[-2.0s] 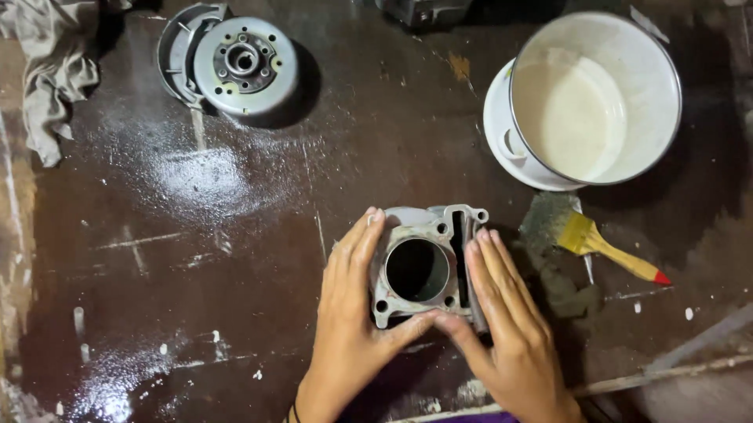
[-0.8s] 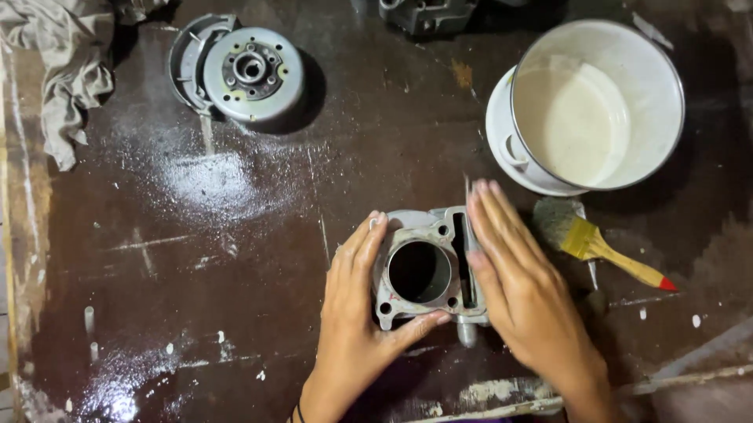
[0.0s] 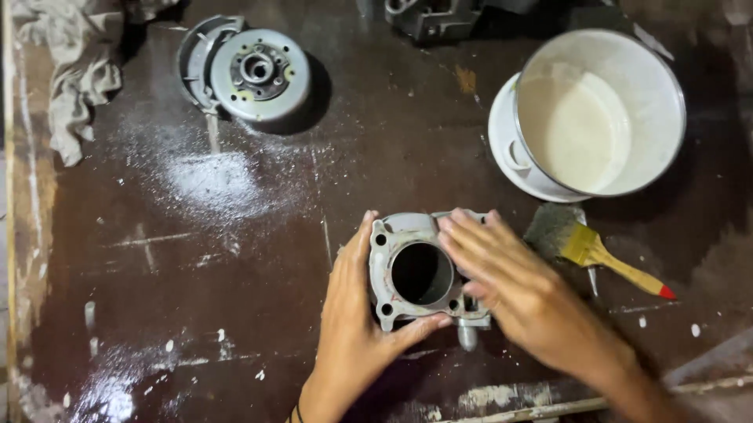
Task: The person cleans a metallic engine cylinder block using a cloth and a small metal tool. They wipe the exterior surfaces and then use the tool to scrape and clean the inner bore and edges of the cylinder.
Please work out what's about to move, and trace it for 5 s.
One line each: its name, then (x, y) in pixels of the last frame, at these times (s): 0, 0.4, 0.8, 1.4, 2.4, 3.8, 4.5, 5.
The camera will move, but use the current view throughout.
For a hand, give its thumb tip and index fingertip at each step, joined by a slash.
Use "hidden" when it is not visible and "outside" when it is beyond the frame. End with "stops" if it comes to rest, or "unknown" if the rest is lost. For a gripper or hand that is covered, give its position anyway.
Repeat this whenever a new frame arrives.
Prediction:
folded grey-brown sandpaper: (453, 229) (418, 255) (386, 293) (390, 245) (413, 236) (402, 215) stops
left hand: (447, 322)/(365, 220) (448, 322)/(364, 218) (429, 312)/(362, 223) (433, 323)/(333, 215) (366, 240)/(361, 227) (372, 236)/(355, 238) (368, 236)/(356, 238) (357, 234)/(349, 231)
right hand: (467, 276)/(445, 231) (428, 264)/(399, 246) (398, 318)/(378, 277) (389, 274)/(384, 246) (405, 239)/(386, 227) (390, 224)/(394, 211) stops

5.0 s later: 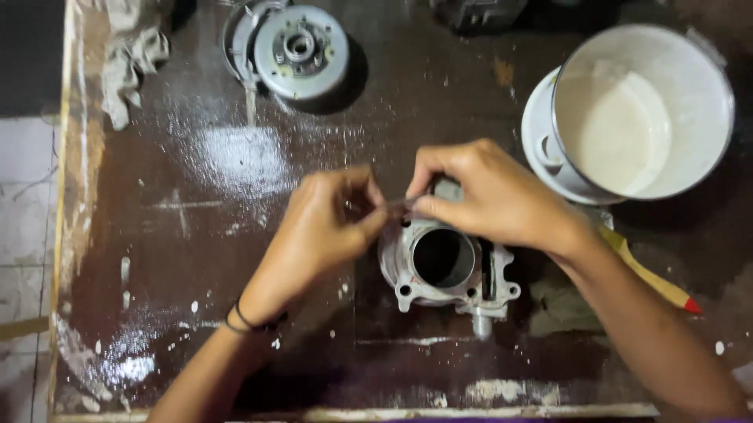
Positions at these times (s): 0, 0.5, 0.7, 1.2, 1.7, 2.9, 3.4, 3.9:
metal engine cylinder block: (452, 256) (452, 256) (452, 256) (452, 256) (452, 256) (452, 256) (444, 270) (446, 271)
folded grey-brown sandpaper: (428, 196) (429, 200) (425, 192) (425, 184) (442, 194) (447, 193) (471, 229) (476, 265)
left hand: (383, 211)/(374, 208) (386, 221)/(377, 209) (390, 212)/(373, 205) (391, 196)/(374, 191) (405, 205)/(394, 197) (409, 216)/(392, 167) (455, 341)/(400, 214) (463, 323)/(410, 210)
right hand: (417, 205)/(421, 193) (418, 208)/(420, 192) (416, 210)/(417, 192) (414, 200)/(415, 187) (448, 208)/(453, 193) (474, 215)/(459, 182) (488, 250)/(477, 213) (480, 285)/(482, 261)

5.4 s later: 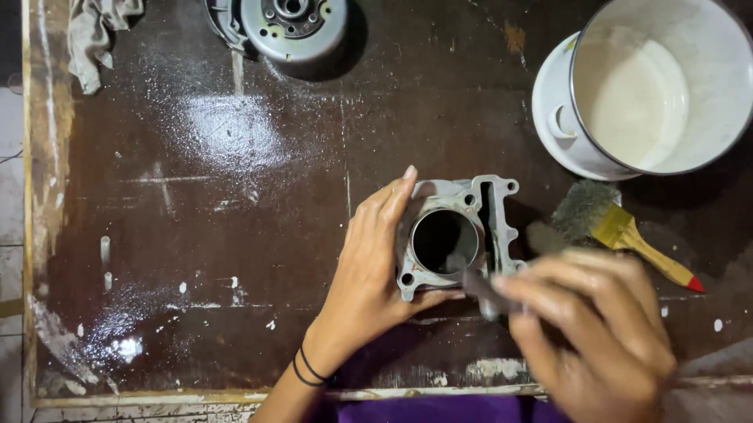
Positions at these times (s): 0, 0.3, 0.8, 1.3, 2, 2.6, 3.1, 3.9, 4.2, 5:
folded grey-brown sandpaper: (492, 291) (488, 267) (491, 259) (474, 274) (473, 264) (475, 263) (484, 259) (468, 276) (445, 286) (428, 276)
left hand: (459, 297)/(409, 171) (479, 320)/(451, 213) (468, 287)/(483, 259) (446, 305)/(450, 285) (435, 299)/(439, 282) (439, 298)/(440, 285) (445, 277)/(454, 262) (428, 282)/(444, 268) (416, 290)/(429, 269) (395, 260)/(395, 228)
right hand: (518, 296)/(513, 270) (486, 271)/(488, 240) (511, 254)/(512, 230) (495, 256)/(500, 246) (501, 250)/(495, 239) (501, 252)/(493, 239) (568, 252)/(558, 237) (553, 268)/(555, 250) (535, 275)/(537, 269) (432, 289)/(443, 258)

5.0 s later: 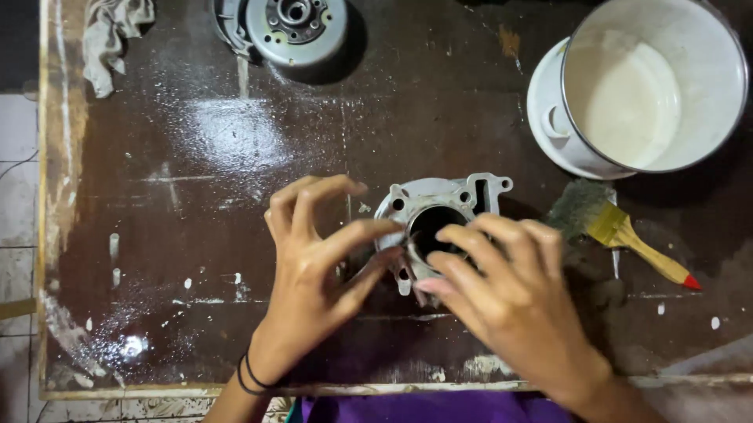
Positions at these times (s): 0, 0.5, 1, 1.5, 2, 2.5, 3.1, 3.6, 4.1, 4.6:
folded grey-brown sandpaper: (424, 273) (424, 273) (432, 275) (431, 273) (439, 275) (480, 266) (477, 253) (456, 236) (451, 254) (454, 255)
left hand: (392, 257)/(391, 226) (405, 291)/(420, 185) (425, 292)/(417, 198) (433, 287)/(418, 196) (435, 289)/(419, 197) (440, 287)/(419, 196) (441, 288)/(423, 195) stops
right hand: (428, 285)/(439, 256) (416, 272)/(433, 260) (431, 287)/(439, 271) (432, 285)/(440, 264) (454, 283)/(448, 259) (504, 288)/(491, 252) (458, 298)/(486, 222) (439, 276)/(473, 200) (480, 287)/(462, 262) (471, 279)/(463, 257)

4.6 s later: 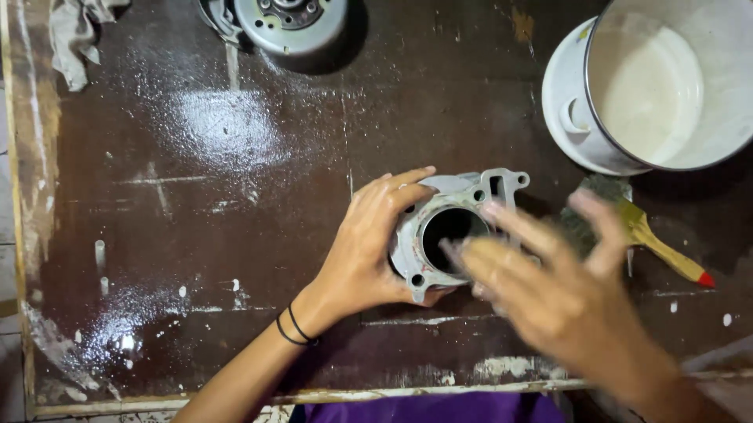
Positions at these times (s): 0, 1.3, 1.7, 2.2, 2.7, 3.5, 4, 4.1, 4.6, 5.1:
metal engine cylinder block: (464, 239) (466, 237) (469, 237) (464, 235) (469, 237) (470, 232) (474, 227) (476, 229) (474, 232) (481, 234)
folded grey-brown sandpaper: (459, 256) hidden (505, 266) (497, 324) (487, 339) (494, 296) (455, 296) (455, 299) (456, 299) (446, 308)
left hand: (439, 291)/(428, 192) (444, 290)/(430, 190) (450, 289)/(431, 190) (445, 291)/(429, 187) (451, 318)/(424, 189) (579, 142)/(585, 137) (578, 145)/(599, 132) (579, 149)/(613, 122) (575, 151)/(594, 147) (578, 156)/(596, 153)
right hand: (477, 281)/(468, 259) (485, 287)/(435, 255) (525, 306)/(518, 269) (530, 354)/(502, 336) (495, 360)/(471, 345) (499, 312)/(483, 303) (474, 303)/(497, 327) (469, 300)/(493, 322) (478, 295)/(475, 307) (470, 304)/(453, 312)

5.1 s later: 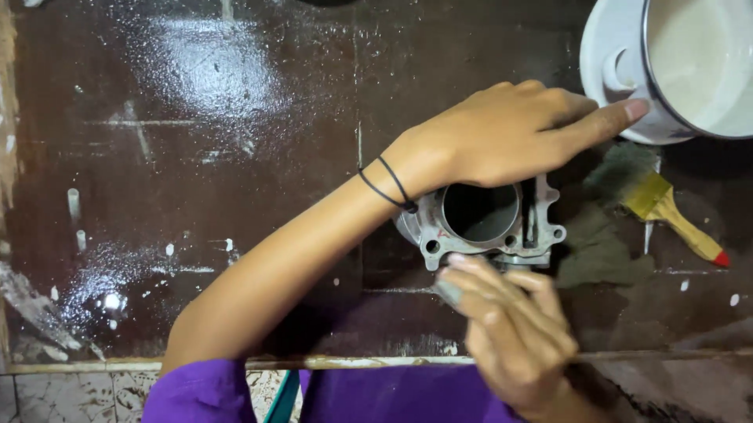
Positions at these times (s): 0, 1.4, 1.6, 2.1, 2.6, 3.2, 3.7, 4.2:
folded grey-brown sandpaper: (451, 288) (536, 321) (569, 329) (491, 314) (464, 292) (475, 308) (489, 315) (465, 316)
left hand: (617, 121)/(628, 120) (617, 115)/(577, 144) (617, 113)/(587, 138) (616, 117)/(586, 139) (618, 123)/(577, 136) (612, 137)/(574, 141) (613, 143)/(572, 143) (612, 145)/(562, 155)
right hand: (477, 285)/(459, 293) (521, 308)/(542, 319) (531, 311)/(565, 320) (483, 318)/(479, 306) (497, 262)/(486, 267) (482, 283)/(491, 282) (473, 263)/(497, 282) (464, 276)/(481, 277)

